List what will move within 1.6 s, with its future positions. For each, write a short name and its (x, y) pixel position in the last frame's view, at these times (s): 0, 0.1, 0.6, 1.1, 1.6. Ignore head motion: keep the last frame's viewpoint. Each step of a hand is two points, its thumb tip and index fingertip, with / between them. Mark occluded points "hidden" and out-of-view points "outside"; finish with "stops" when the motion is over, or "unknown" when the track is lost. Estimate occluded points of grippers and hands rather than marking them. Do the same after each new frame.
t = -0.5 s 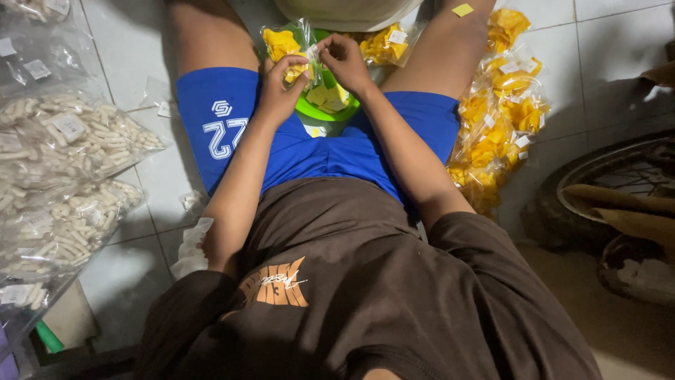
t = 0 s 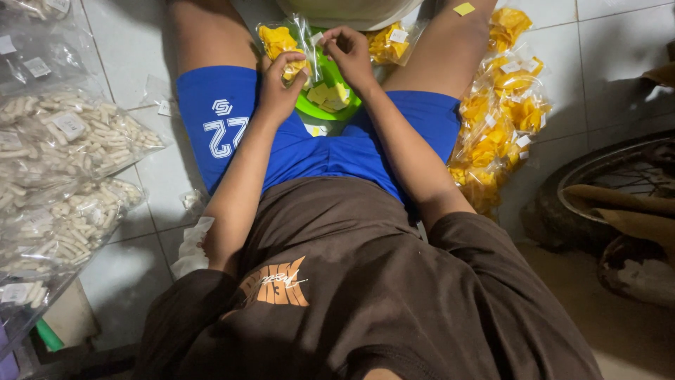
small white label sticker: (316, 38) (317, 38) (304, 62) stops
left hand: (305, 71)/(305, 60) (304, 70)/(303, 59) (294, 58)/(303, 59) (307, 68)/(307, 65) (308, 68)/(306, 66)
right hand: (324, 39)/(321, 40) (323, 37)/(322, 39) (307, 60)/(308, 58) stops

